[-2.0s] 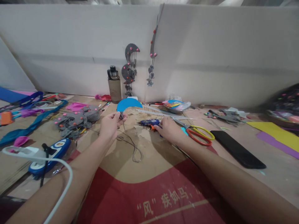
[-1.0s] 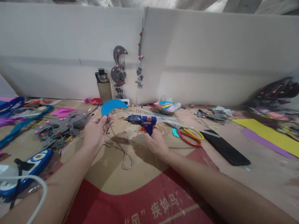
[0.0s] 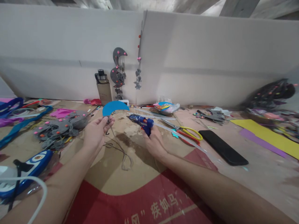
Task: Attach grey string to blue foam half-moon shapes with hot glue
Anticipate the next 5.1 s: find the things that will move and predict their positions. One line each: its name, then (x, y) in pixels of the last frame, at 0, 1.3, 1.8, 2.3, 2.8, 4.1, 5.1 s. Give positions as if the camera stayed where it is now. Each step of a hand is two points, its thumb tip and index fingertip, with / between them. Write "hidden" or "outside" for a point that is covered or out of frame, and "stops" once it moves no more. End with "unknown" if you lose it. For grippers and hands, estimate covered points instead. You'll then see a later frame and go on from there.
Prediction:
blue foam half-moon: (114, 106) (123, 113) stops
blue hot glue gun: (143, 123) (127, 124) (128, 124) (128, 124) (128, 124) (129, 124) (131, 124)
grey string: (121, 151) (124, 159) stops
left hand: (109, 117)/(109, 118) (117, 121)/(116, 125) (118, 122)/(117, 125) (117, 121)/(117, 124) (118, 121)/(117, 125) (118, 121)/(117, 125) (116, 120)/(117, 123)
right hand: (144, 130)/(143, 124) (129, 133)/(129, 129) (129, 132)/(129, 127) (130, 132)/(130, 129) stops

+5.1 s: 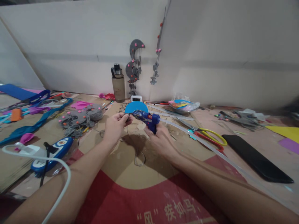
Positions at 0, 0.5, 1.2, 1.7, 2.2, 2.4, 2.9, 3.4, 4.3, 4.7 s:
blue foam half-moon: (136, 106) (133, 102) (140, 106) (139, 105) (142, 107) (143, 107) (144, 107) (147, 106) (129, 115) (128, 106)
blue hot glue gun: (148, 118) (151, 116) (164, 133) stops
grey string: (135, 152) (134, 146) (133, 147) (137, 153) (138, 158) (138, 158) (138, 159) (139, 157) (142, 151) (140, 152)
left hand: (130, 114)/(131, 117) (126, 111)/(127, 113) (130, 113)/(130, 114) (129, 113)/(130, 114) (132, 113)/(133, 115) (133, 114)/(134, 115) (134, 115)/(136, 116) (136, 114)/(137, 117) (135, 120)/(136, 122) (139, 120)/(139, 120)
right hand: (146, 127)/(145, 122) (148, 125)/(149, 124) (137, 122)/(140, 119) (130, 116)/(133, 118) (136, 115)/(136, 116) (138, 114)/(137, 115) (140, 114)/(139, 116) (141, 114)/(140, 115) (135, 119)/(137, 115) (137, 116)/(139, 114)

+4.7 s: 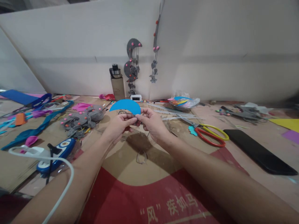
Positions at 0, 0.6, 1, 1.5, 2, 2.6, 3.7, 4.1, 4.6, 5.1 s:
blue foam half-moon: (127, 105) (127, 102) (127, 102) (127, 101) (128, 101) (127, 102) (139, 100) (128, 95) (128, 97) (125, 98)
blue hot glue gun: (163, 130) (163, 130) (163, 130) (163, 130) (163, 130) (163, 130) (163, 130) (163, 130) (151, 123) (157, 109)
grey string: (141, 149) (140, 152) (140, 152) (140, 152) (141, 152) (140, 151) (140, 151) (138, 147) (135, 142) (134, 143)
left hand: (138, 119)/(139, 118) (135, 116)/(135, 118) (134, 116)/(135, 118) (135, 116)/(135, 117) (134, 114)/(134, 116) (132, 114)/(131, 115) (133, 115)/(131, 117) (126, 112)/(127, 112) (121, 109)/(121, 109) (120, 110)/(120, 111)
right hand: (136, 115)/(138, 113) (138, 116)/(138, 116) (139, 114)/(140, 116) (140, 114)/(139, 116) (139, 114)/(139, 115) (139, 114)/(137, 116) (137, 118)/(136, 119) (136, 122)/(136, 125) (155, 127)/(158, 124) (154, 121)/(155, 115)

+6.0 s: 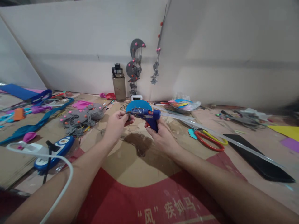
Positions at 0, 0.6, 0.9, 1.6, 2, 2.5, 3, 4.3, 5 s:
blue foam half-moon: (139, 105) (138, 104) (137, 104) (131, 99) (134, 100) (133, 99) (138, 103) (143, 102) (143, 103)
blue hot glue gun: (148, 115) (148, 116) (149, 116) (151, 115) (147, 122) (157, 128) stops
left hand: (131, 113)/(130, 116) (130, 114)/(130, 116) (130, 113)/(130, 116) (125, 110)/(125, 112) (125, 111)/(126, 112) (120, 109)/(122, 109) (127, 111)/(128, 113) (130, 111)/(130, 115) (136, 117)/(135, 114)
right hand: (148, 126)/(147, 123) (149, 127)/(148, 123) (150, 127)/(148, 123) (150, 125)/(150, 121) (151, 122)/(154, 120) (123, 113)/(129, 112) (132, 110)/(132, 112) (135, 109)/(135, 111) (134, 111)/(135, 115)

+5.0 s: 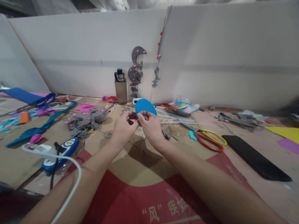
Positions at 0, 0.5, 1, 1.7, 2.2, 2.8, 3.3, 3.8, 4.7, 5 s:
blue foam half-moon: (145, 106) (125, 104) (127, 104) (129, 105) (137, 100) (139, 100) (133, 103) (131, 104) (128, 103) (126, 103)
grey string: (142, 146) (143, 146) (144, 141) (144, 140) (145, 140) (145, 141) (145, 142) (145, 143) (142, 146) (141, 145)
left hand: (139, 118)/(138, 116) (135, 116)/(134, 120) (137, 116)/(134, 119) (135, 113)/(130, 120) (139, 115)/(136, 122) (136, 115)/(137, 122) (138, 118)/(136, 122) (139, 121)/(136, 124) (136, 115)/(135, 116) (135, 115)/(134, 116)
right hand: (138, 113)/(138, 117) (139, 114)/(140, 113) (139, 114)/(137, 116) (137, 115)/(139, 119) (144, 111)/(147, 116) (144, 112)/(148, 116) (142, 113)/(145, 119) (141, 114)/(142, 118) (139, 115)/(140, 113) (139, 118)/(140, 115)

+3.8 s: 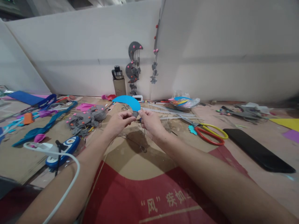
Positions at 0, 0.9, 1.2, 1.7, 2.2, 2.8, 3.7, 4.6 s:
blue foam half-moon: (128, 101) (125, 100) (123, 100) (114, 97) (129, 94) (121, 98) (128, 106) (129, 108)
blue hot glue gun: (159, 126) (159, 126) (159, 126) (159, 126) (159, 126) (159, 126) (171, 104) (151, 119)
grey string: (143, 139) (140, 142) (140, 141) (140, 143) (134, 127) (132, 133) (133, 139) (135, 139)
left hand: (137, 117)/(135, 121) (133, 111)/(133, 113) (132, 112)/(132, 113) (125, 107)/(124, 109) (137, 104)/(137, 105) (129, 106)/(130, 106) (137, 115)/(136, 118) (138, 118)/(137, 121)
right hand: (138, 110)/(140, 115) (137, 112)/(138, 110) (136, 115)/(138, 112) (133, 119)/(131, 122) (132, 145)/(134, 145) (140, 153)/(141, 152) (168, 116)/(170, 111) (153, 129)/(153, 125)

